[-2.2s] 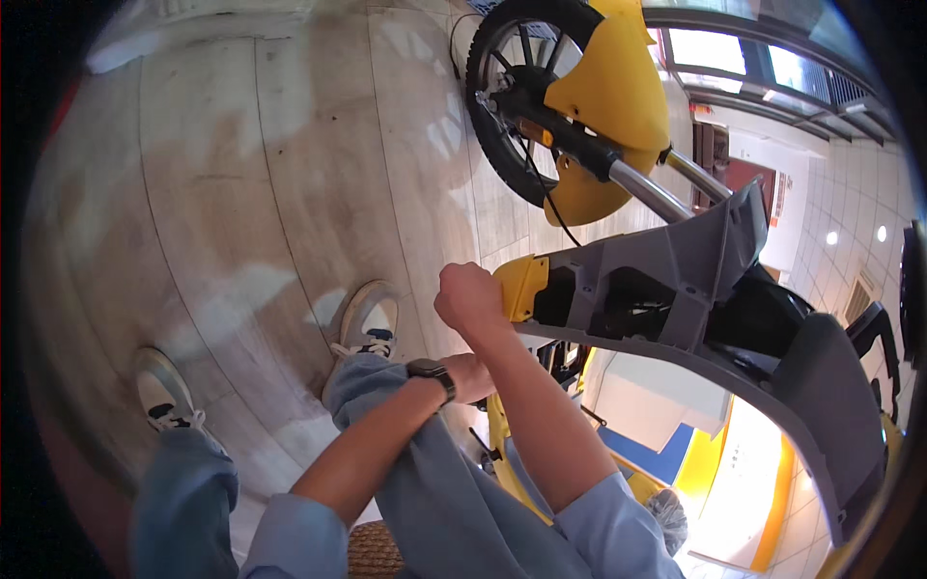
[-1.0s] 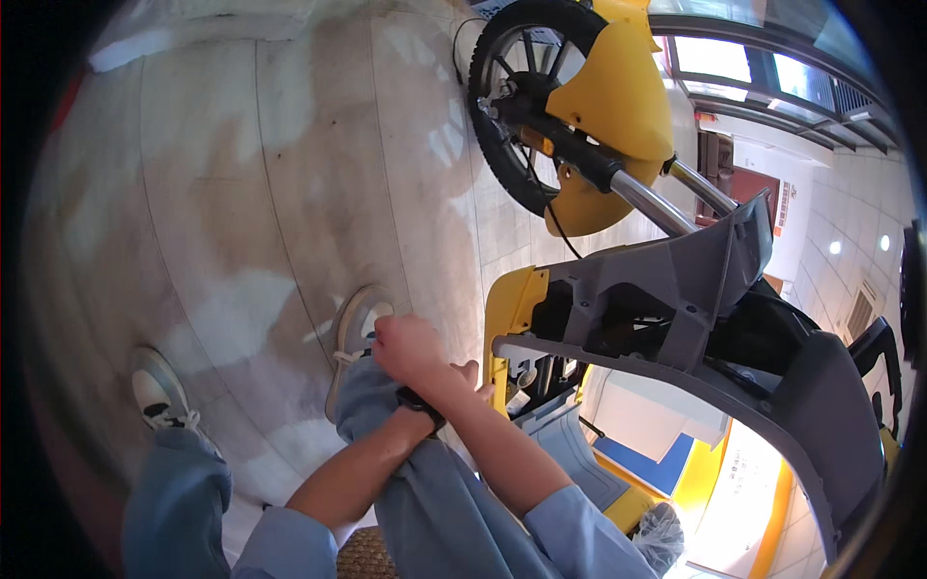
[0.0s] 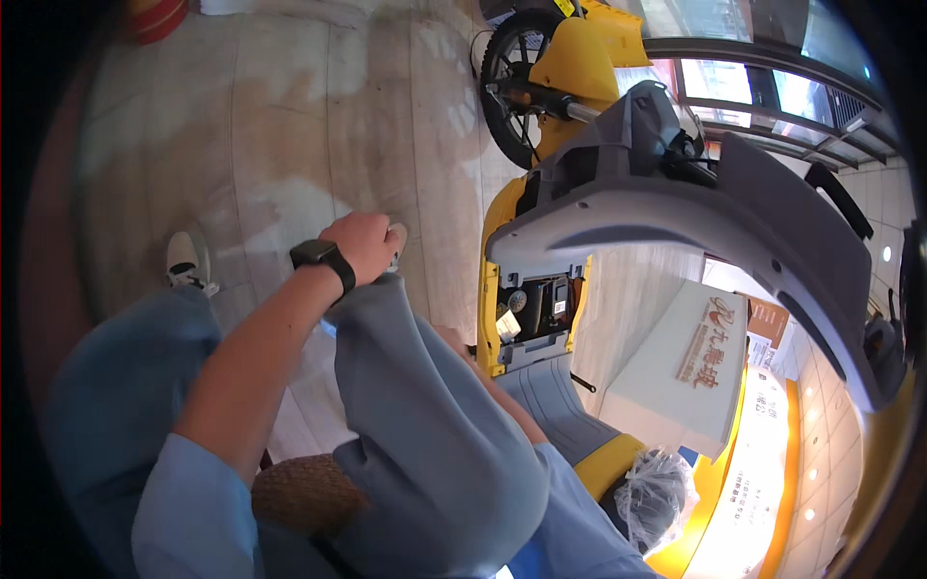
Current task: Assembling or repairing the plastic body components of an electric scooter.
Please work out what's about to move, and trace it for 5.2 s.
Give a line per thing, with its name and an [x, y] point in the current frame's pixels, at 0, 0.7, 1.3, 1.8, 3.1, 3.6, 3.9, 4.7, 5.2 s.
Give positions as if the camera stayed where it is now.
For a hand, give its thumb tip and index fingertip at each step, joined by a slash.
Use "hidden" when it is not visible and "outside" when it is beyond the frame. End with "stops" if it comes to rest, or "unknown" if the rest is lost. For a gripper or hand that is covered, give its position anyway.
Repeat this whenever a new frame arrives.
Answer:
small black screw: hidden hidden hidden [572, 479] hidden hidden [565, 416] [592, 441] [578, 430]
left hand: [370, 239]/[356, 249] [293, 372]/[248, 374] [532, 386]/[516, 422] [609, 428]/[599, 444] [579, 364]/[567, 389] [558, 408]/[558, 399] [564, 409]/[563, 404] [592, 440]/[595, 432] [589, 416]/[579, 424]
right hand: [418, 343]/[417, 344] [434, 330]/[432, 330] [432, 350]/[436, 345] [569, 492]/[582, 479] [552, 412]/[560, 407] [558, 418]/[557, 410] [566, 429]/[570, 414] [590, 451]/[591, 435] [583, 450]/[580, 442]

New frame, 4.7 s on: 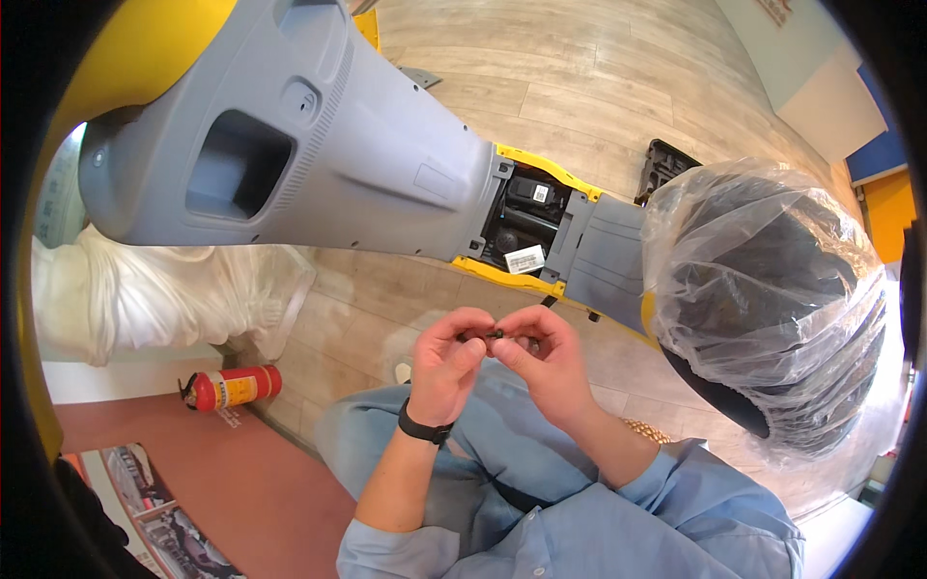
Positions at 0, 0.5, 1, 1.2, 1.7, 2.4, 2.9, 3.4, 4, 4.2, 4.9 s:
small black screw: [497, 333] [484, 334] [427, 296] [429, 282] [456, 254] [425, 273] [422, 290] [422, 302] [444, 283] [432, 274] hidden
small black screw: hidden hidden [432, 322] hidden hidden hidden [446, 293] hidden hidden hidden [458, 291]
metal screwdriver bit: hidden [537, 353] hidden hidden hidden [485, 279] [528, 293] [474, 338] [523, 272] [535, 254] hidden
left hand: [478, 340]/[485, 325] [469, 320]/[488, 325] [419, 291]/[430, 300] [416, 278]/[424, 285] [444, 248]/[453, 253] [406, 267]/[424, 268] [416, 270]/[423, 284] [420, 276]/[430, 297] [432, 274]/[447, 276] [414, 273]/[428, 272] [438, 282]/[448, 280]
right hand: [497, 345]/[499, 326] [497, 347]/[503, 338] [495, 353]/[496, 356] [486, 368]/[486, 366] [478, 324]/[477, 315] [501, 293]/[500, 282] [514, 298]/[521, 305] [456, 313]/[478, 314] [482, 292]/[508, 292] [497, 267]/[521, 269] [493, 272]/[523, 268]

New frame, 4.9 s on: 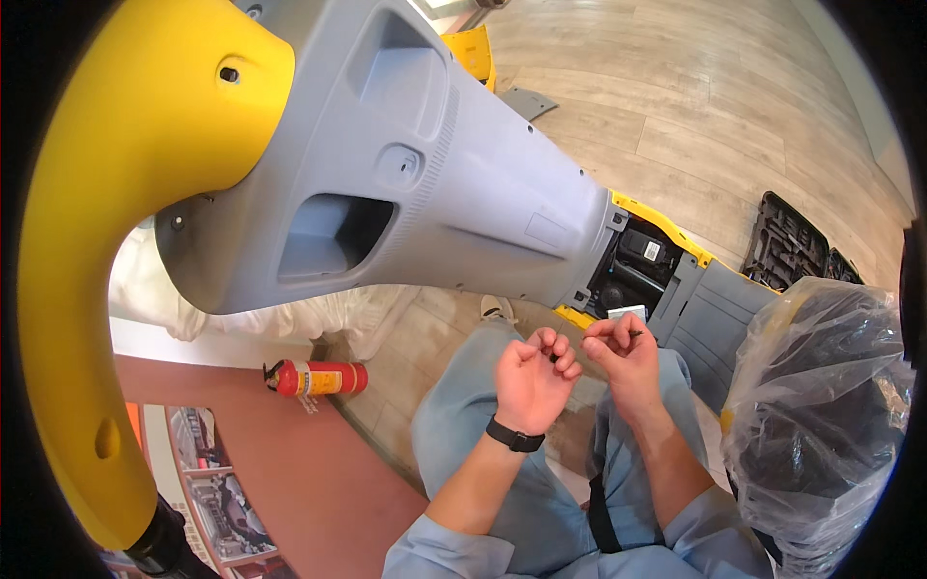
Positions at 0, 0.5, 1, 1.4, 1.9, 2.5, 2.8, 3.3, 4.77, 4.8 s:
small black screw: hidden hidden [518, 353] hidden hidden hidden hidden hidden [664, 358] [663, 357]
metal screwdriver bit: hidden hidden hidden [651, 411] [666, 371] hidden hidden hidden [667, 361] [667, 361]
left hand: [536, 345]/[546, 344] [554, 347]/[567, 348] [515, 343]/[521, 343] [622, 362]/[628, 364] [650, 359]/[654, 361] [644, 365]/[645, 365] [650, 369]/[652, 367] [651, 368]/[653, 366] [658, 355]/[661, 356] [658, 355]/[661, 357]
right hand: [591, 343]/[621, 343] [567, 358]/[602, 362] [563, 420]/[563, 417] [645, 421]/[648, 415] [672, 381]/[674, 376] [672, 344]/[676, 356] [668, 338]/[678, 331] [668, 363]/[682, 315] [667, 368]/[672, 363] [667, 369]/[671, 365]

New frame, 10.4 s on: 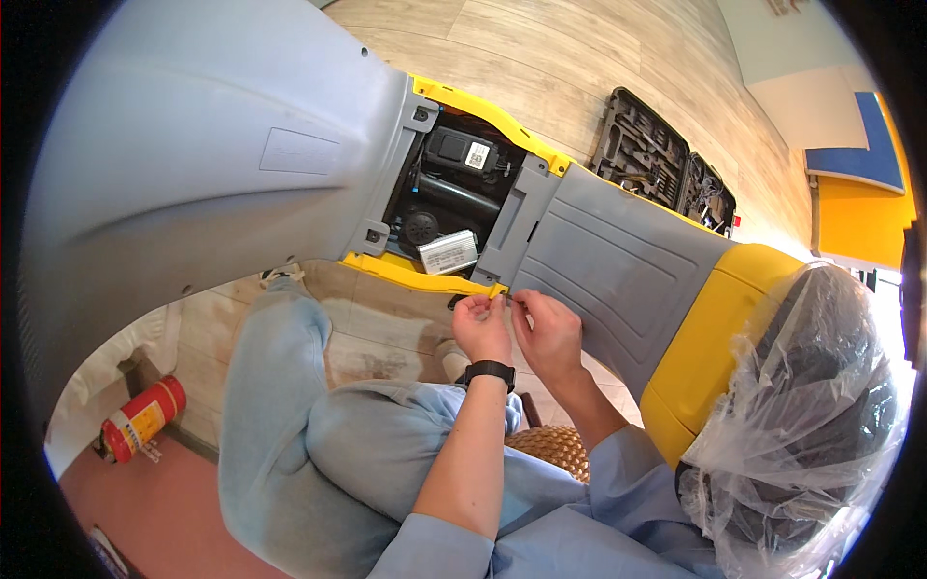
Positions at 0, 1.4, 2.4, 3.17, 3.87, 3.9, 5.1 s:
left hand: [499, 295]/[484, 299] [499, 295]/[488, 295] [497, 293]/[488, 289] [490, 296]/[496, 295] [484, 297]/[491, 305] stops

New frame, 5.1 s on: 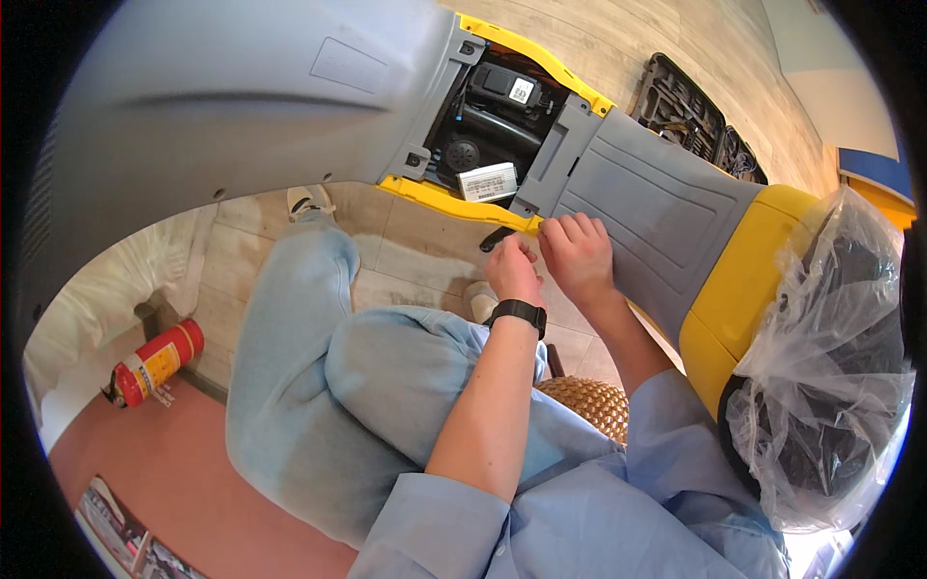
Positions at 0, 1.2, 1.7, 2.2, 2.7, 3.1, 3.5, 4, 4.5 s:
small black screw: hidden hidden hidden [309, 301] hidden hidden hidden hidden [394, 192]
metal screwdriver bit: hidden hidden hidden hidden hidden hidden [535, 229] [462, 197] [452, 203]
left hand: [517, 237]/[522, 245] [519, 237]/[522, 247] [494, 212]/[501, 228] [270, 279]/[290, 242] [331, 256]/[340, 228] [326, 243]/[327, 235] [391, 229]/[388, 218] [398, 204]/[390, 196] [392, 199]/[387, 188]
right hand: [546, 236]/[554, 239] [539, 233]/[554, 236] [541, 238]/[546, 233] [527, 228]/[543, 227] [527, 231]/[539, 231] [533, 225]/[548, 229] [527, 227]/[533, 227] [455, 202]/[455, 190] [445, 206]/[444, 193]

